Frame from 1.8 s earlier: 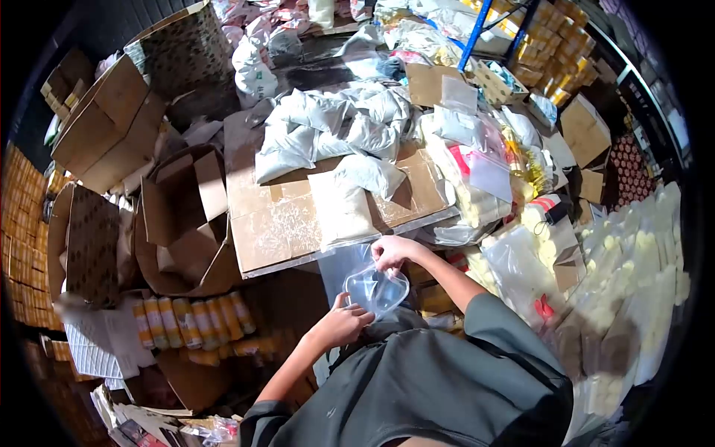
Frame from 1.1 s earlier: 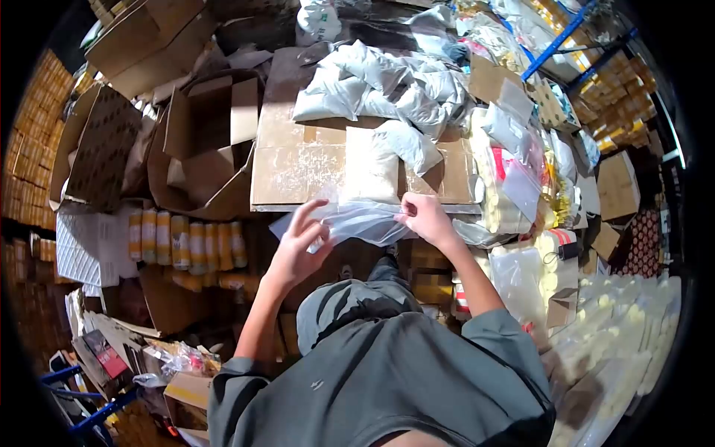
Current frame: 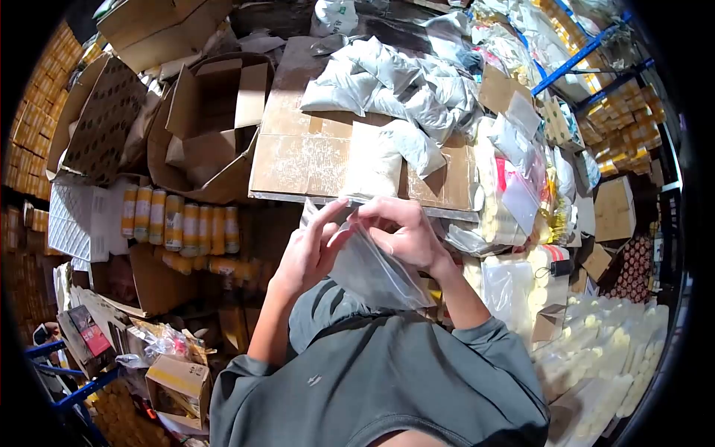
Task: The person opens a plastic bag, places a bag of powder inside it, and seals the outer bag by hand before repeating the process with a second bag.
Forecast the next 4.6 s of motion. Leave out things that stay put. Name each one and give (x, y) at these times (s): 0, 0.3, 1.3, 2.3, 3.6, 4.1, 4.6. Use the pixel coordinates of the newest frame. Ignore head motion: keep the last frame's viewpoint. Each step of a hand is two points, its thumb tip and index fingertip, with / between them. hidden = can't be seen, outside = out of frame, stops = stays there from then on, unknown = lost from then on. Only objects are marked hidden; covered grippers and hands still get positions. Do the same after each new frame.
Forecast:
clear zip plastic bag: (369, 268) (375, 267) (328, 283) (307, 305) (311, 282) (246, 276) (260, 262)
left hand: (344, 235)/(340, 197) (344, 239)/(345, 202) (343, 259)/(341, 214) (329, 274)/(328, 229) (307, 247)/(307, 231) (326, 265)/(323, 244) (319, 270)/(324, 246)
right hand: (369, 229)/(360, 218) (371, 226)/(367, 218) (360, 255)/(345, 244) (341, 261)/(342, 256) (343, 248)/(337, 226) (340, 241)/(336, 225) (338, 235)/(338, 228)

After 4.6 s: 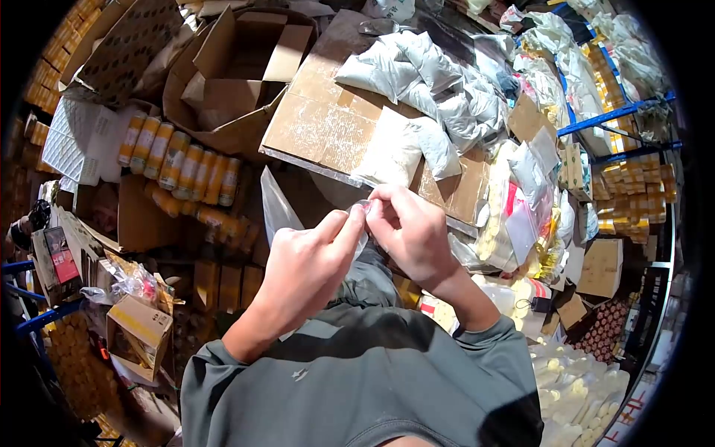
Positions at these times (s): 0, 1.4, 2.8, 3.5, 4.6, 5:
clear zip plastic bag: (281, 212) (314, 269) (475, 184) (514, 170) (374, 210) (364, 237)
left hand: (345, 238)/(360, 212) (314, 219)/(317, 210) (470, 149)/(472, 143) (504, 188)/(517, 162) (336, 199)/(338, 207) (344, 236)/(341, 232)
right hand: (376, 204)/(379, 196) (343, 253)/(339, 244) (481, 220)/(475, 209) (522, 206)/(532, 199) (418, 224)/(419, 232) (390, 252)/(389, 253)

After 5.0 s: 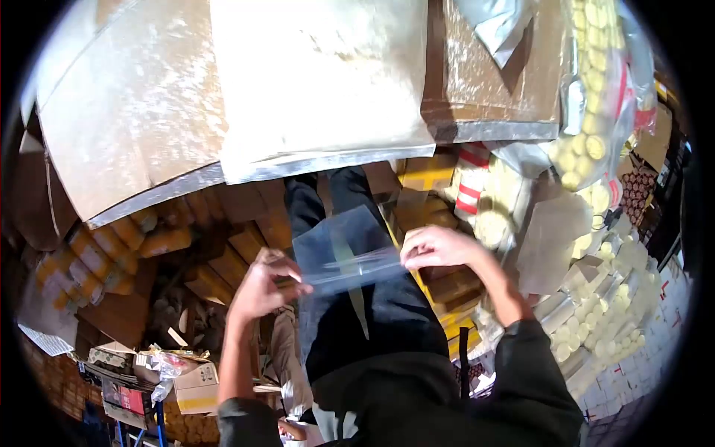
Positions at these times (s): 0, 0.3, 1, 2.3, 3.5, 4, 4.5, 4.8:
clear zip plastic bag: (346, 257) (368, 209) (363, 185) (371, 231) (369, 248) (374, 263) (357, 253) (356, 258)
bag of cream-white powder: (322, 73) (322, 73) (322, 73) (322, 78) (317, 81) (313, 116) (310, 124) (311, 130)
left hand: (306, 286)/(296, 281) (299, 233)/(293, 231) (230, 157)/(250, 170) (273, 195)/(265, 212) (262, 194)/(260, 197) (275, 229)/(278, 220) (268, 191)/(275, 168) (292, 195)/(288, 162)
right hand: (409, 267)/(406, 263) (448, 187)/(444, 183) (429, 131)/(428, 126) (424, 154)/(428, 169) (421, 155)/(424, 163) (394, 180)/(406, 192) (381, 170)/(367, 160) (375, 187)/(370, 190)

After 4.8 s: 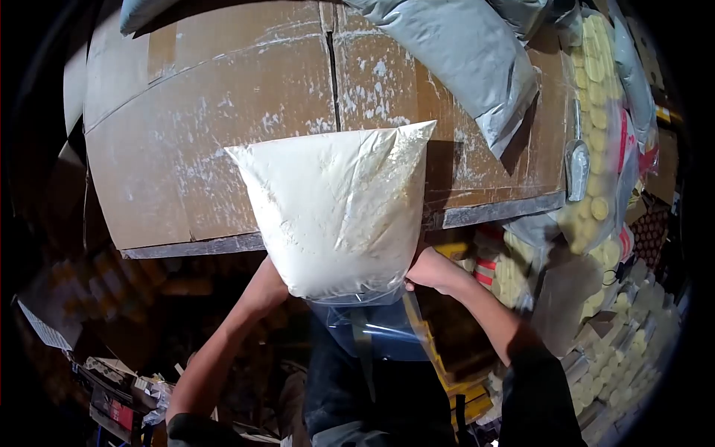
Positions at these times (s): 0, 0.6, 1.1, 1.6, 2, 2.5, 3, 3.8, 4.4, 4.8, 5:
clear zip plastic bag: (369, 326) hidden hidden hidden (339, 255) (344, 354) (362, 444) (349, 359) (241, 141) (308, 213) (310, 205)
bag of cream-white powder: (337, 212) (348, 268) (341, 263) (348, 262) (350, 297) (357, 395) (351, 364) (316, 195) (270, 81) (308, 176) (310, 172)
left hand: (318, 269)/(316, 239) (271, 261)/(270, 243) (284, 270)/(282, 259) (284, 238)/(276, 228) (294, 267)/(288, 261) (312, 393)/(298, 389) (257, 438)/(203, 433) (118, 336)/(179, 359) (119, 318)/(146, 293) (284, 316)/(277, 315) (293, 315)/(279, 306)
right hand: (390, 266)/(386, 268) (411, 234)/(400, 226) (394, 252)/(398, 233) (384, 216)/(377, 209) (386, 262)/(380, 260) (409, 385)/(424, 394) (482, 409)/(495, 402) (569, 278)/(522, 334) (510, 154)/(472, 188) (406, 295)/(406, 298) (371, 299)/(390, 296)

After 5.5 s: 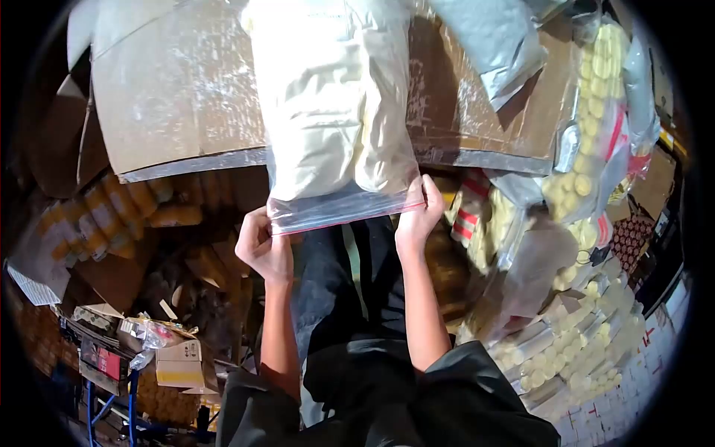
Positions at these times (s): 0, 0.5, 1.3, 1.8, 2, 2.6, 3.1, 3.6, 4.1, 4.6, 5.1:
clear zip plastic bag: (335, 117) (336, 158) (325, 151) (328, 153) (320, 153) (322, 148) (321, 143) (318, 148) stops
bag of cream-white powder: (335, 95) (331, 126) (320, 130) (323, 125) (316, 124) (317, 129) (316, 127) (316, 133) stops
left hand: (276, 209)/(277, 218) (288, 219)/(276, 221) (280, 235)/(269, 240) (403, 222)/(395, 202) (395, 215)/(392, 206) (407, 213)/(403, 201) (407, 207)/(406, 201) (393, 214)/(391, 204) (382, 215)/(377, 206) (390, 214)/(385, 204) (399, 209)/(398, 203)
right hand: (415, 176)/(414, 193) (399, 209)/(413, 200) (409, 215)/(412, 203) (409, 211)/(406, 207) (406, 213)/(405, 209) (414, 209)/(412, 205) (419, 206)/(417, 203) (406, 211)/(404, 208) (399, 209)/(395, 206) (410, 203)/(405, 204) (408, 209)/(405, 210)

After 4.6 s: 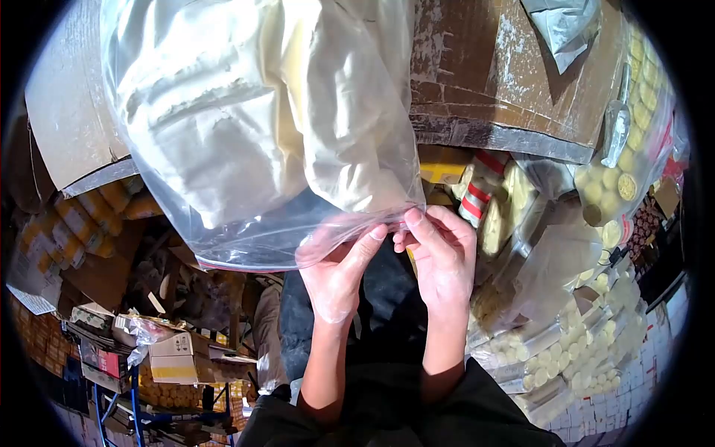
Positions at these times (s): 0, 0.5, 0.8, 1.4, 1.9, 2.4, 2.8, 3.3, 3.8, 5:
clear zip plastic bag: (268, 129) (266, 131) (262, 128) (270, 136) (305, 127) (322, 107) (310, 91) (170, 96) (107, 112) (269, 28)
bag of cream-white powder: (266, 106) (263, 109) (259, 107) (268, 110) (305, 105) (326, 73) (309, 49) (163, 65) (104, 94) (272, 16)
left hand: (380, 230)/(372, 212) (395, 223)/(393, 213) (394, 226)/(389, 212) (351, 232)/(344, 219) (291, 234)/(291, 225) (233, 238)/(237, 230) (191, 247)/(193, 241) (178, 287)/(179, 274) (183, 274)/(179, 257) (211, 76)/(202, 74)
right hand: (414, 215)/(405, 214) (410, 223)/(405, 221) (411, 222)/(408, 217) (403, 231)/(397, 222) (414, 228)/(404, 230) (418, 224)/(409, 224) (423, 217)/(418, 214) unknown

